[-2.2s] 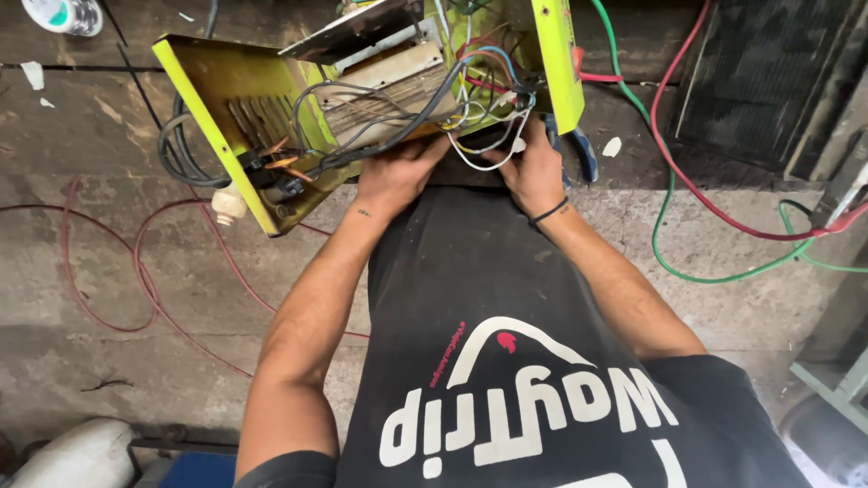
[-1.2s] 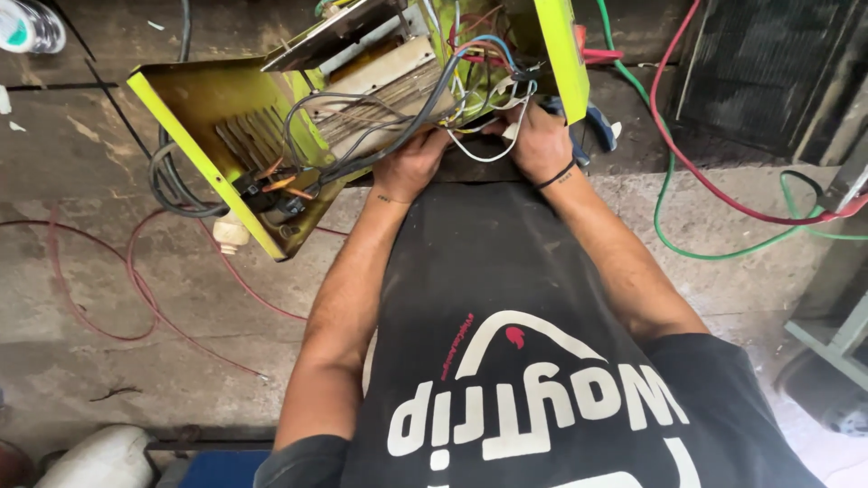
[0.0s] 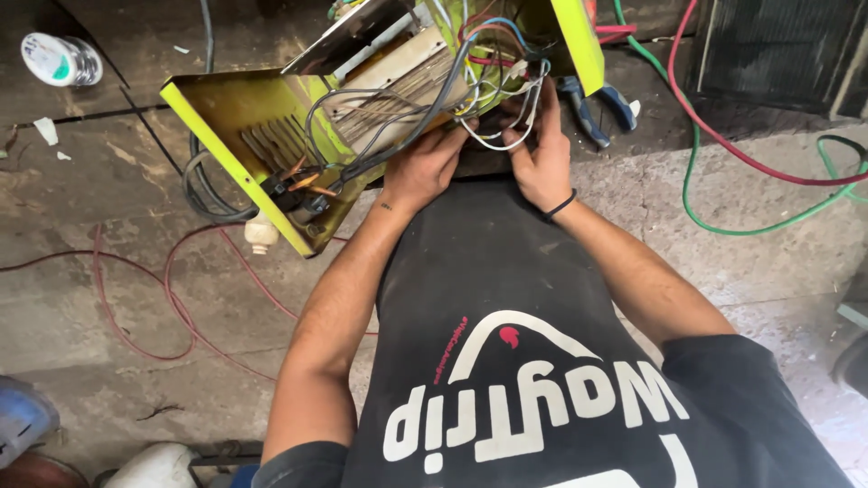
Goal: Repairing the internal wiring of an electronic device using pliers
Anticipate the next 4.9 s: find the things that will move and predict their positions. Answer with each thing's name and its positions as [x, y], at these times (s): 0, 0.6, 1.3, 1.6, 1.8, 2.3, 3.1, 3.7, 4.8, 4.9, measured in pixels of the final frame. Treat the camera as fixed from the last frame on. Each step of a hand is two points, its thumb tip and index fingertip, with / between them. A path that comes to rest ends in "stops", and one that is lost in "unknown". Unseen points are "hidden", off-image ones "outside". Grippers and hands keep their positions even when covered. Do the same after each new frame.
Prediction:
bunch of white, yellow and red wires: [499, 119] [498, 124] [500, 140] [486, 142] [486, 139] [489, 149] [493, 141] [491, 135] [493, 142] [495, 145]
left hand: [455, 141]/[476, 121] [470, 153]/[469, 137] [475, 158]/[466, 149] [460, 162]/[439, 133] [465, 160]/[452, 137] [455, 161]/[457, 158] [428, 171]/[439, 172] [418, 157]/[417, 171] [427, 192]/[443, 180] [446, 180]/[445, 158]
right hand: [506, 129]/[549, 79] [513, 134]/[533, 94] [510, 141]/[518, 135] [500, 137]/[515, 137] [514, 107]/[505, 113] [515, 122]/[503, 134] [511, 94]/[496, 106] [530, 107]/[518, 78] [537, 131]/[527, 132] [536, 134]/[530, 135]

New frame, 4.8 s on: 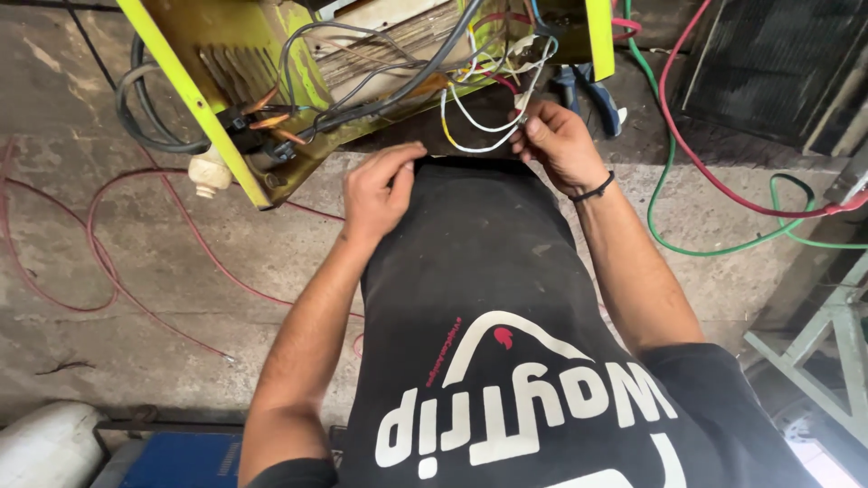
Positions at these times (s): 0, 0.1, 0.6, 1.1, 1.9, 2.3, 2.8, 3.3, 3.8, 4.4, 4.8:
bunch of white, yellow and red wires: [484, 121] [486, 124] [480, 118] [479, 111] [489, 102] stops
left hand: [408, 161]/[427, 150] [429, 152]/[431, 130] [468, 145]/[464, 144] [468, 140]/[466, 141] [440, 143]/[446, 139] [451, 170]/[453, 162] [433, 199]/[435, 190] [350, 192]/[348, 180] [409, 206]/[415, 206] [568, 216]/[555, 194] [584, 220]/[569, 215]
right hand: [529, 118]/[518, 119] [528, 121]/[521, 122] [497, 115]/[520, 129] [496, 111]/[531, 129] [529, 146]/[537, 121] [534, 176]/[534, 149] [503, 190]/[504, 164] [419, 234]/[428, 207] [519, 249]/[531, 231] outside outside

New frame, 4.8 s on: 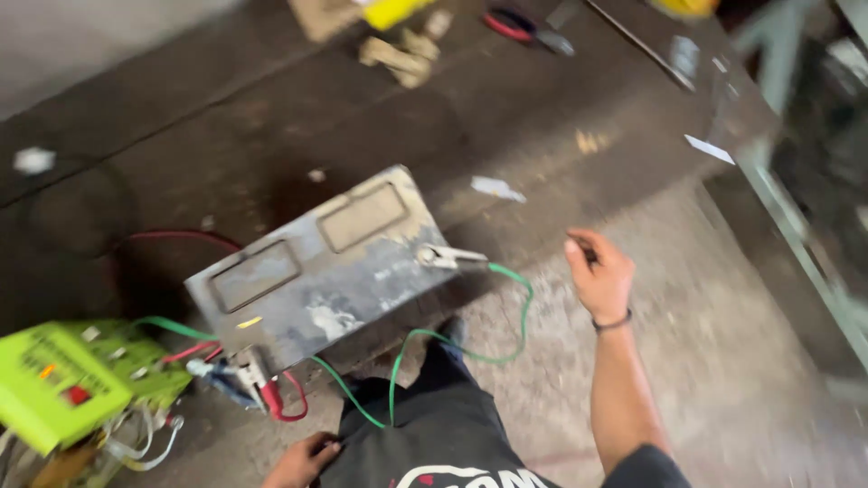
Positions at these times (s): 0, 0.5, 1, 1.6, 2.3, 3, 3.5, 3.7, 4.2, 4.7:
left hand: [340, 447]/[340, 444] [334, 442]/[331, 432] outside/[208, 478] outside outside [504, 466]/[507, 444] [628, 195]/[626, 186] [650, 157]/[649, 148] [755, 157]/[729, 151] [779, 131]/[748, 129]
right hand: [570, 245]/[570, 235] [508, 208]/[506, 200] [406, 308]/[402, 303] outside/[12, 412] outside [584, 414]/[567, 397] [781, 217]/[736, 239] [802, 132]/[763, 165] [744, 34]/[749, 36] [782, 40]/[730, 100]

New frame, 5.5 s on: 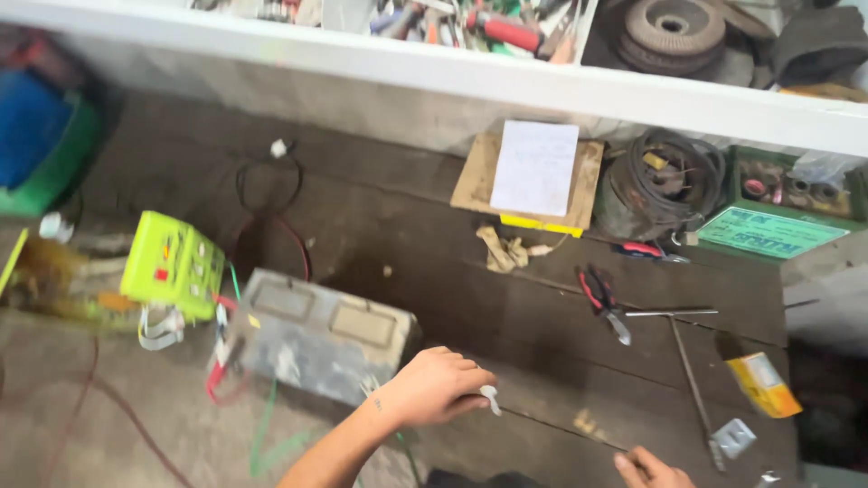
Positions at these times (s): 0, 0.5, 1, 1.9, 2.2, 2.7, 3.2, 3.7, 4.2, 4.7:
green-handled screwdriver: hidden outside outside outside outside [492, 381] outside [105, 481] [180, 357] [135, 326]
bunch of white, yellow and red wires: [142, 326] [142, 326] [142, 326] [142, 326] [142, 326] [142, 326] [142, 326] [142, 326] [142, 326] [129, 313]
left hand: [488, 402]/[487, 388] [386, 324]/[391, 313] [374, 301]/[381, 304] [378, 296]/[384, 301] [377, 300]/[380, 301] [335, 325]/[339, 324] outside outside [88, 402]/[99, 376] [114, 336]/[123, 336]
right hand: [619, 456]/[633, 473] [576, 395]/[590, 393] [483, 71]/[509, 86] [443, 14]/[446, 10] outside [488, 392]/[477, 384] outside outside/[100, 478] [134, 352]/[142, 349] [119, 331]/[127, 330]

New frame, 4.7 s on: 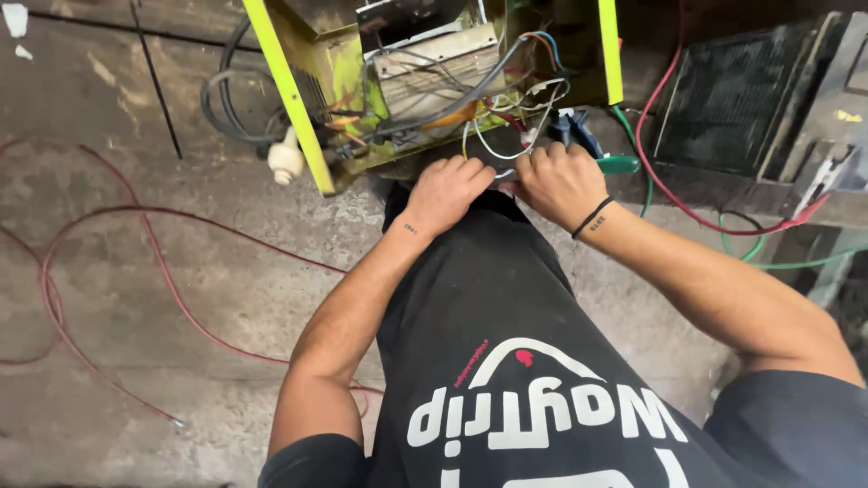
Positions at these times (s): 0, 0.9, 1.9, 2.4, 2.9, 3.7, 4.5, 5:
green-handled screwdriver: [604, 164] [608, 133] [626, 187] [600, 155] [577, 133] [578, 172] [599, 173] [594, 183]
bunch of white, yellow and red wires: [499, 140] [500, 162] [500, 140] [483, 156] [479, 174] [477, 158] [483, 164] [485, 158]
left hand: [483, 179]/[489, 175] [486, 183]/[502, 151] [482, 157]/[487, 156] [478, 165]/[473, 165] [463, 181]/[472, 168] [466, 161]/[476, 142] [475, 169]/[477, 166] [472, 151]/[475, 161]
right hand: [521, 174]/[531, 168] [517, 180]/[544, 172] [514, 153]/[548, 169] [521, 159]/[533, 173] [484, 190]/[524, 173] [482, 166]/[518, 172] [498, 172]/[508, 172] [491, 160]/[510, 170]

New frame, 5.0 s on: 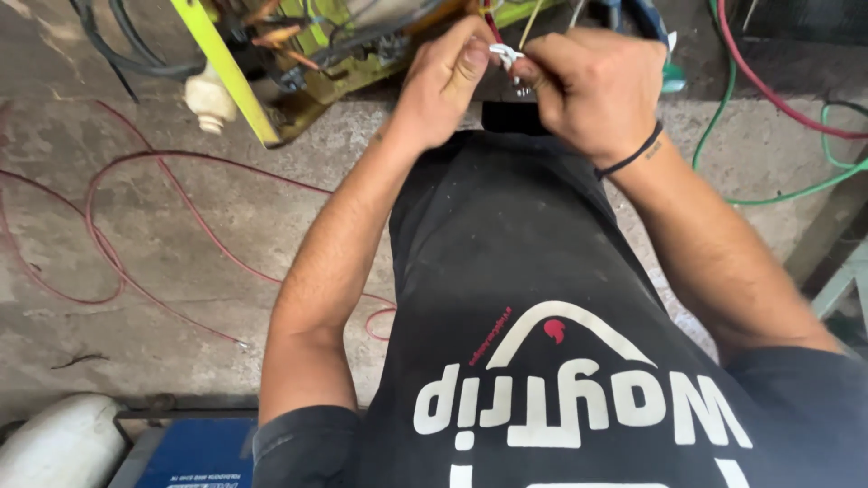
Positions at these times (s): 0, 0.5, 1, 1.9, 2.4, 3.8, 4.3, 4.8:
green-handled screwdriver: [666, 79] [677, 50] [599, 67] [547, 68] [532, 62] [689, 90] [683, 111] [689, 11]
left hand: [481, 47]/[490, 62] [476, 41]/[489, 51] [479, 47]/[506, 42] [474, 65]/[487, 55] [478, 57]/[497, 46] [473, 44]/[490, 38] [464, 49]/[473, 56] [445, 40]/[461, 47]
right hand: [513, 57]/[539, 69] [512, 54]/[540, 61] [541, 74]/[585, 62] [506, 93]/[567, 72] [496, 65]/[560, 78] [536, 53]/[577, 57] [566, 75]/[545, 32] [552, 62]/[537, 59]

